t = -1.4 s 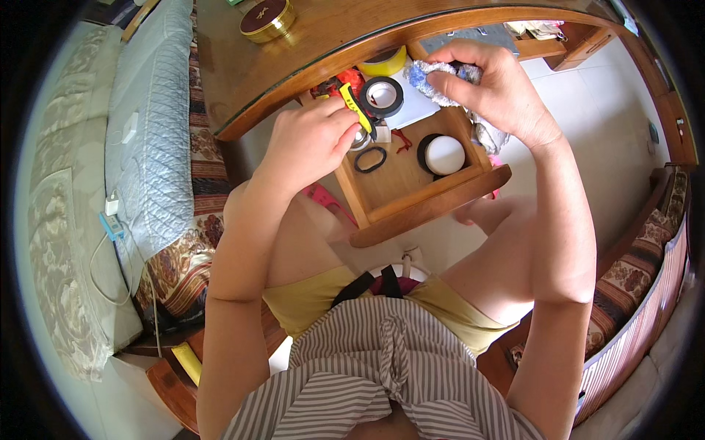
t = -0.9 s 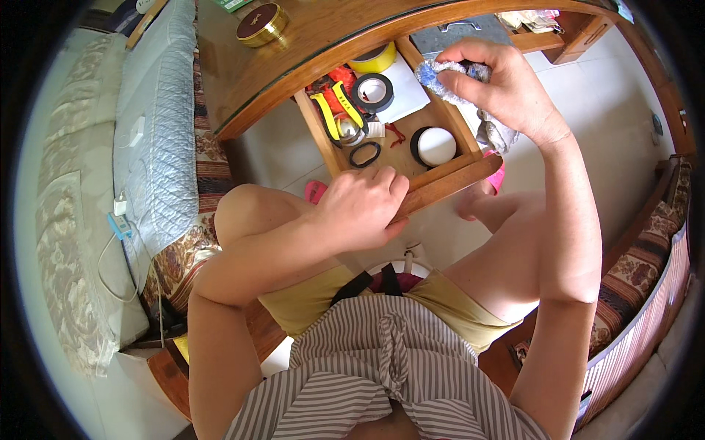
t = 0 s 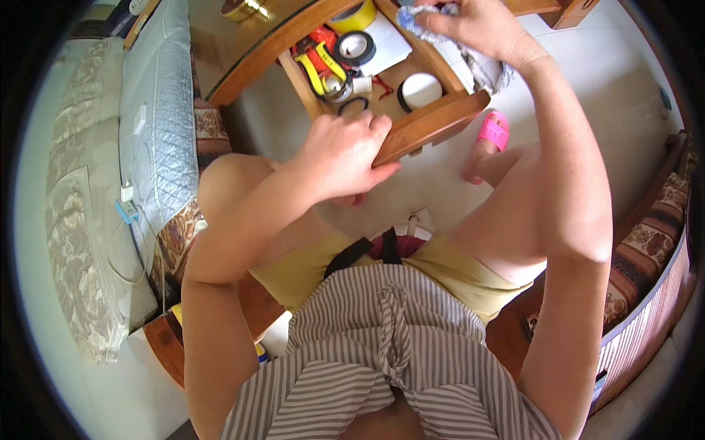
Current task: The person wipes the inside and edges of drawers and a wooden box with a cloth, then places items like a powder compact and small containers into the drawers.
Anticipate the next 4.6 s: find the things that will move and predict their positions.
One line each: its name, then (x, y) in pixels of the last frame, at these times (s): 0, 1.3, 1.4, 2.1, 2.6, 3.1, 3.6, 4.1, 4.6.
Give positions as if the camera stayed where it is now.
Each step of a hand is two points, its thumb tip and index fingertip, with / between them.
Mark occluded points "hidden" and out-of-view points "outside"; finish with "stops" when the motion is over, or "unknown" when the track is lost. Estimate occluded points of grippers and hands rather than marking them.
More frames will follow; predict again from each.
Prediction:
blue and white cloth: (457, 46) (450, 62) (455, 63) (453, 49) (376, 69) (396, 72) (439, 59) (438, 62) (434, 74)
wooden drawer with tape and tools: (380, 90) (379, 105) stops
key with black head: hidden hidden hidden hidden hidden (365, 82) (352, 75) (343, 66) (358, 44)
left hand: (387, 166)/(369, 135) (357, 88)/(354, 77) (358, 83)/(355, 71) (347, 76)/(339, 62) (346, 83)/(337, 72) (363, 89)/(350, 75) (344, 84)/(350, 85) (328, 63)/(334, 69) (343, 33)/(350, 35)
right hand: (425, 13)/(424, 8) (405, 41)/(409, 33) (407, 42)/(409, 35) (396, 74)/(393, 67) (389, 60)/(391, 58) (392, 55)/(380, 55) (413, 38)/(402, 34) (409, 41)/(401, 37) (390, 58)/(391, 55)

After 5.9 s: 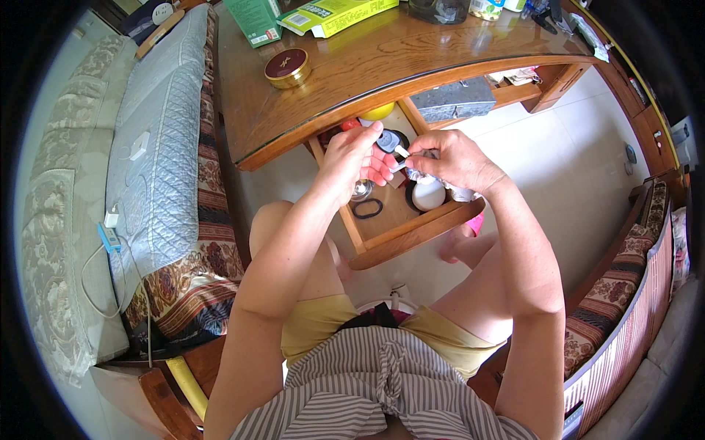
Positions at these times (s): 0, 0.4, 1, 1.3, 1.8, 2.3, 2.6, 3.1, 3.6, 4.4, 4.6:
blue and white cloth: (443, 184) (442, 184) (444, 184) (444, 185) (442, 165) (444, 168) (443, 168) (447, 164) (465, 155) (484, 143) (490, 144)
wooden drawer with tape and tools: (394, 198) (394, 198) (394, 198) (394, 198) (394, 198) (394, 198) (394, 198) (394, 198) (394, 198) (393, 186) (385, 156)
key with black head: (392, 144) (394, 143) (393, 143) (393, 143) (401, 142) (402, 144) (401, 145) (397, 148) (404, 174) (399, 176) (399, 176)
left hand: (378, 122)/(386, 142) (381, 122)/(388, 144) (380, 120)/(386, 143) (382, 122)/(388, 144) (399, 164)/(399, 136) (401, 164)/(399, 135) (399, 164)/(399, 135) (393, 159)/(395, 138) (397, 179)/(401, 170) (408, 249)/(407, 215) (394, 216)/(395, 175)
right hand: (409, 164)/(412, 159) (409, 163)/(411, 158) (411, 167)/(413, 161) (411, 168)/(412, 161) (418, 145)/(409, 134) (416, 147)/(408, 139) (415, 149)/(407, 139) (421, 141)/(415, 131) (439, 125)/(435, 117) (467, 111)/(463, 106) (473, 114)/(469, 110)

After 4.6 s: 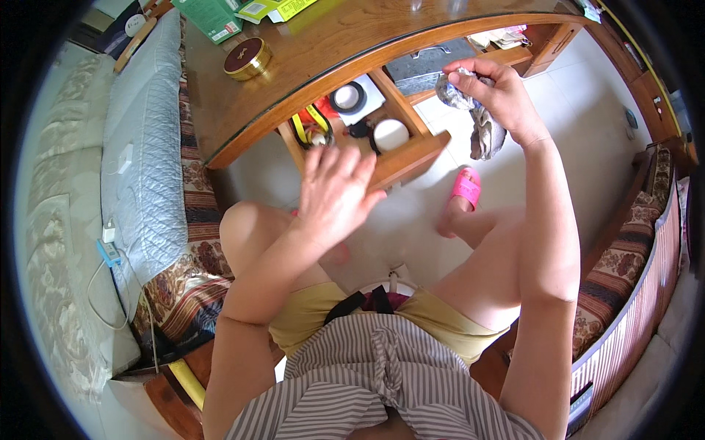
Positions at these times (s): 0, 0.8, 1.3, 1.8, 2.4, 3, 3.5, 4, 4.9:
blue and white cloth: (474, 110) (457, 136) (397, 174) (355, 140) (395, 204) (402, 213) (399, 211) (373, 168) (360, 157)
wooden drawer with tape and tools: (366, 134) (336, 114) stops
wooden drawer with books and papers: hidden (355, 145) (355, 145) (359, 144) (373, 168) (375, 176) (374, 174) (361, 148) (349, 146)
left hand: (377, 197)/(373, 153) (329, 100)/(330, 62) (106, 423)/(103, 400) (105, 321)/(104, 305) (120, 336)/(118, 319) (114, 323)/(119, 307) (126, 341)/(131, 325) (123, 333)/(131, 310) (256, 148)/(278, 152)
right hand: (451, 78)/(447, 75) (418, 108)/(418, 106) (365, 156)/(366, 138) (350, 139)/(366, 130) (385, 198)/(401, 190) (391, 208)/(407, 200) (390, 207)/(404, 197) (365, 166)/(380, 157) (369, 143)/(390, 136)

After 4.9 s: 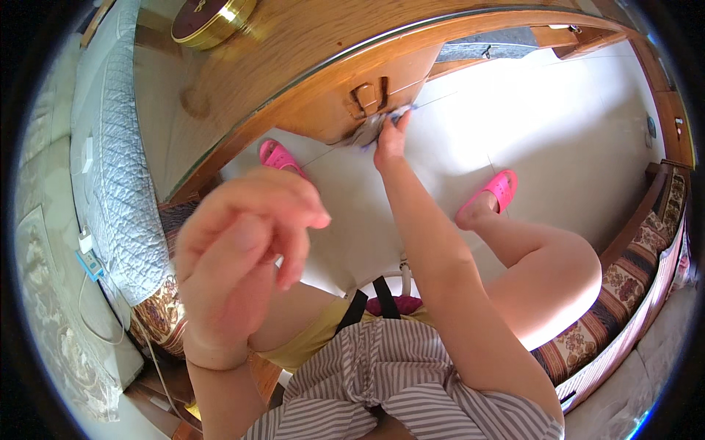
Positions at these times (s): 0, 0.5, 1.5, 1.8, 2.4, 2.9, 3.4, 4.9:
blue and white cloth: (372, 128) (389, 68) (359, 127) (365, 136) (370, 88) (473, 130) (449, 71) (462, 40)
gray metal toolbox: (487, 46) (487, 46) (487, 46) (487, 46) (487, 46) (487, 46) (494, 31) (512, 34)
left hand: (240, 236)/(284, 227) (266, 207)/(297, 197) (298, 162)/(244, 83) (297, 160)/(238, 85) (370, 122)/(342, 33) (489, 130)/(491, 97) (431, 66)/(430, 29) (420, 28)/outside
right hand: (385, 112)/(410, 104) (378, 85)/(431, 51) (345, 131)/(371, 121) (376, 120)/(382, 114) (375, 78)/(383, 73) (471, 127)/(473, 118) (466, 61)/(465, 60) (481, 29)/(476, 31)

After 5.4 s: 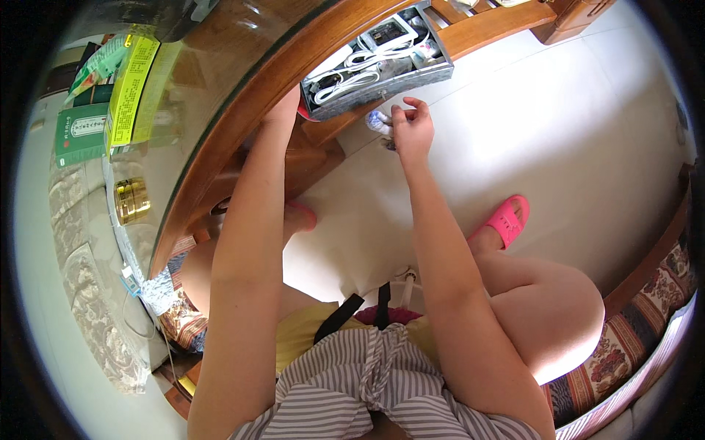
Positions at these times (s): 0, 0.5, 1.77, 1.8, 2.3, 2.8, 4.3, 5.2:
blue and white cloth: (381, 125) (354, 128) (345, 140) (346, 139) (341, 120) (351, 133) (419, 37) (459, 40)
left hand: (301, 54)/(282, 49) (298, 57)/(285, 49) (307, 62)/(290, 52) (307, 62)/(290, 52) (309, 66)/(292, 56) (331, 102)/(314, 75) (338, 116)/(355, 80) (329, 129)/(335, 87)
right hand: (393, 108)/(403, 102) (366, 109)/(381, 77) (366, 113)/(366, 82) (366, 113)/(367, 82) (357, 99)/(369, 69) (373, 104)/(362, 112) (421, 49)/(432, 37) (376, 18)/outside

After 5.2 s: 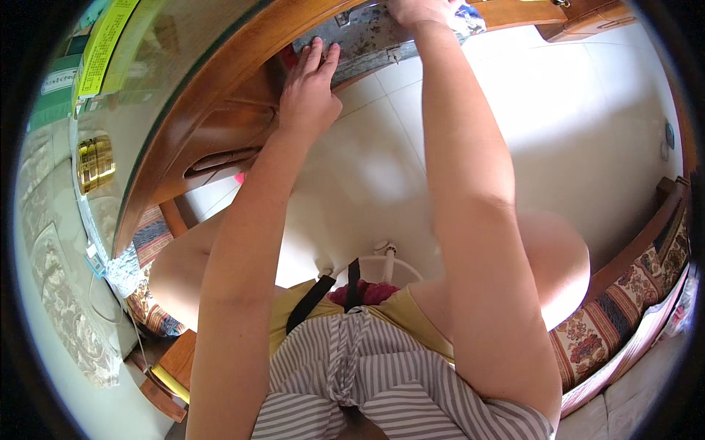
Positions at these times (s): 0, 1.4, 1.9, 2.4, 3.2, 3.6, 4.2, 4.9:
blue and white cloth: (467, 20) (305, 69) (334, 49) (381, 37) (385, 76) (348, 73) (314, 116) (352, 158)
left hand: (318, 90)/(332, 47) (319, 123)/(306, 91) (315, 104)/(304, 70) (333, 106)/(326, 75) (305, 107)/(303, 64) (303, 110)/(296, 67) (310, 117)/(321, 107) (339, 114)/(350, 112)
right hand: outside (315, 79)/(301, 60) (326, 71)/(313, 57) (380, 59)/(379, 31) (395, 77)/(390, 68) (359, 67)/(367, 68) (319, 112)/(325, 91) (342, 161)/(348, 132)

